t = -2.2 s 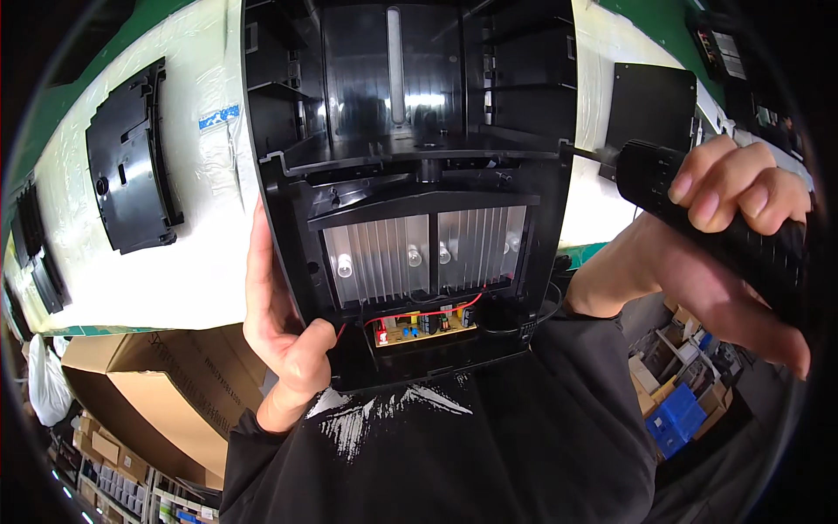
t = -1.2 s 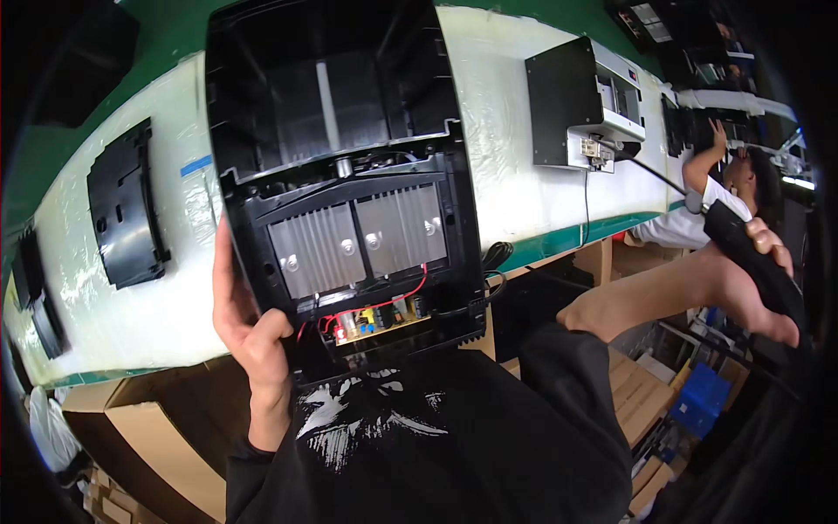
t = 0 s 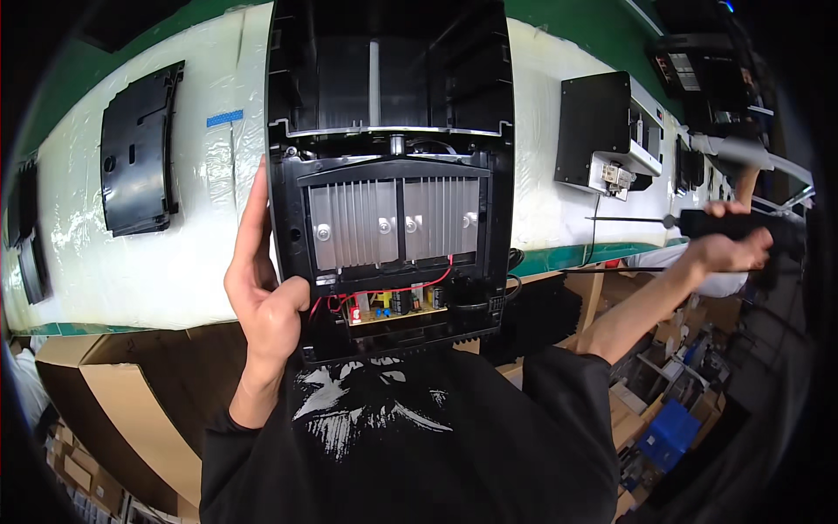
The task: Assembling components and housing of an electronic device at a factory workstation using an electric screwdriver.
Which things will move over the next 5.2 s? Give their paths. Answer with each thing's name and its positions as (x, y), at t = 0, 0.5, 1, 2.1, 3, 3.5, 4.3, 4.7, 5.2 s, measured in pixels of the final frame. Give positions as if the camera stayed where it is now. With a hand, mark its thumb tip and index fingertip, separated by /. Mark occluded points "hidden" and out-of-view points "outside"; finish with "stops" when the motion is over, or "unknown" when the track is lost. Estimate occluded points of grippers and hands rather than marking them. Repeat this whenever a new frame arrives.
black device housing with heatsinks: (389, 160) (422, 173) (422, 162) (421, 204) (509, 221) (490, 222) (490, 220) (480, 223) (480, 196)
black electric screwdriver: (733, 228) (733, 186) outside outside (749, 79) (739, 77) (728, 77) (687, 42) (788, 233)
left hand: (293, 285)/(266, 171) (311, 244)/(337, 133) (320, 245)/(339, 133) (266, 195)/(369, 98) (333, 179)/(462, 88) (322, 187)/(435, 87) (340, 196)/(444, 90) (333, 183)/(440, 90) (322, 171)/(417, 94)

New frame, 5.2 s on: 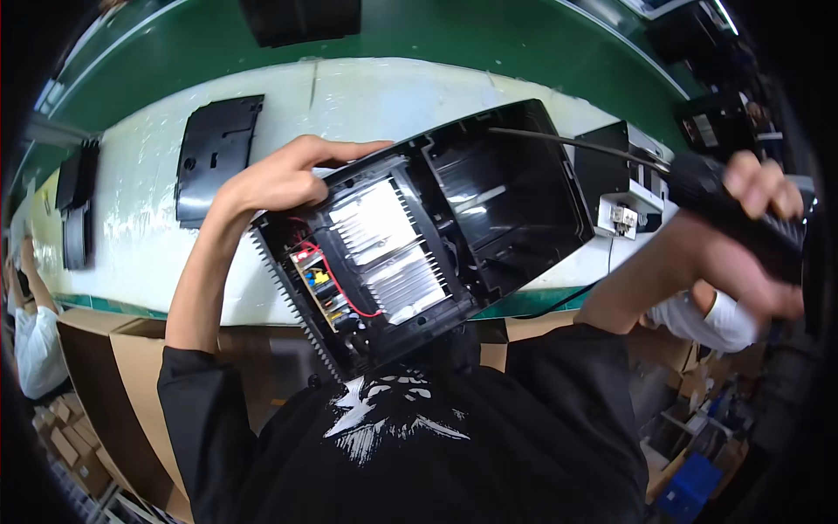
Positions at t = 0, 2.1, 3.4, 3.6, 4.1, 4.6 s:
black device housing with heatsinks: (426, 225) (464, 180) (453, 171) (454, 174) (451, 183) (443, 180)
black electric screwdriver: (740, 212) hidden (665, 311) (669, 313) (722, 364) (713, 303)
left hand: (314, 200)/(386, 153) (449, 327)/(502, 300) (454, 333)/(507, 299) (457, 331)/(511, 299) (435, 332)/(453, 306) (440, 337)/(450, 309)

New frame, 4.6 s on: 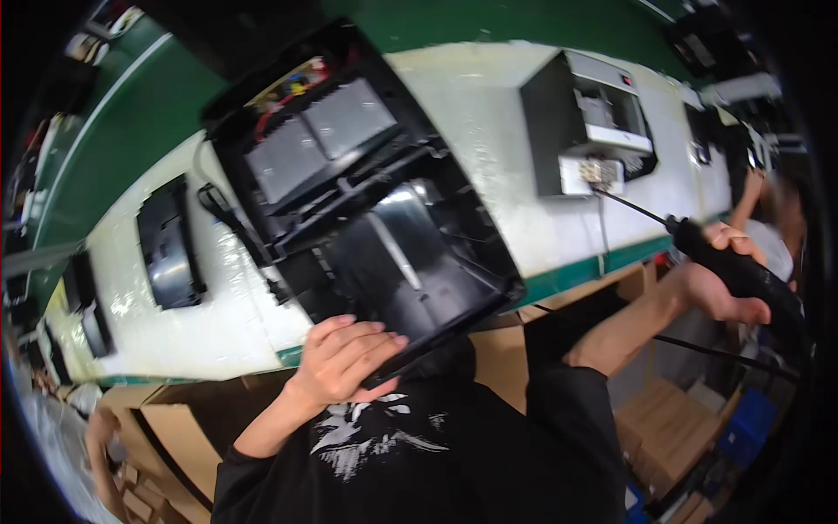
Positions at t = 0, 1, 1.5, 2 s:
black device housing with heatsinks: (360, 203) (358, 197) (365, 200) (370, 184)
black electric screwdriver: (733, 269) (744, 231) (719, 321) (629, 457)
left hand: (396, 369)/(396, 341) (402, 363)/(408, 338) (409, 348)/(386, 340) (414, 332)/(388, 324)
right hand: (757, 332)/(740, 245) (795, 252)/(766, 205) unknown

